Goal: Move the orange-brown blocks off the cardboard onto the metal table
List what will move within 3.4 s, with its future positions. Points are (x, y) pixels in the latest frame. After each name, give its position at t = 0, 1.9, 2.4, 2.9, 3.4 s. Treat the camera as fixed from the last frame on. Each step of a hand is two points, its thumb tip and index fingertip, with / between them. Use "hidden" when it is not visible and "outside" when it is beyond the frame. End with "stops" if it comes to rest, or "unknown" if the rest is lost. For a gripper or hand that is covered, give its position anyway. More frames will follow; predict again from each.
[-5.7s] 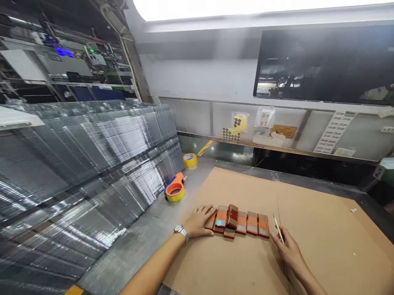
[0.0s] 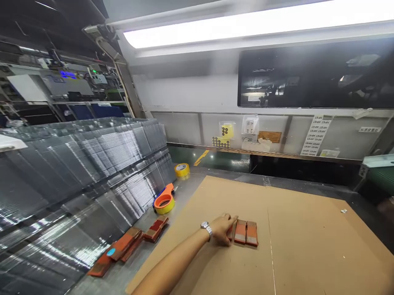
three orange-brown blocks: (243, 232) (241, 232) (104, 292) (103, 292) (100, 284)
left hand: (231, 249)/(239, 216) (238, 256)/(242, 217) outside/(101, 268) outside/(102, 266) outside

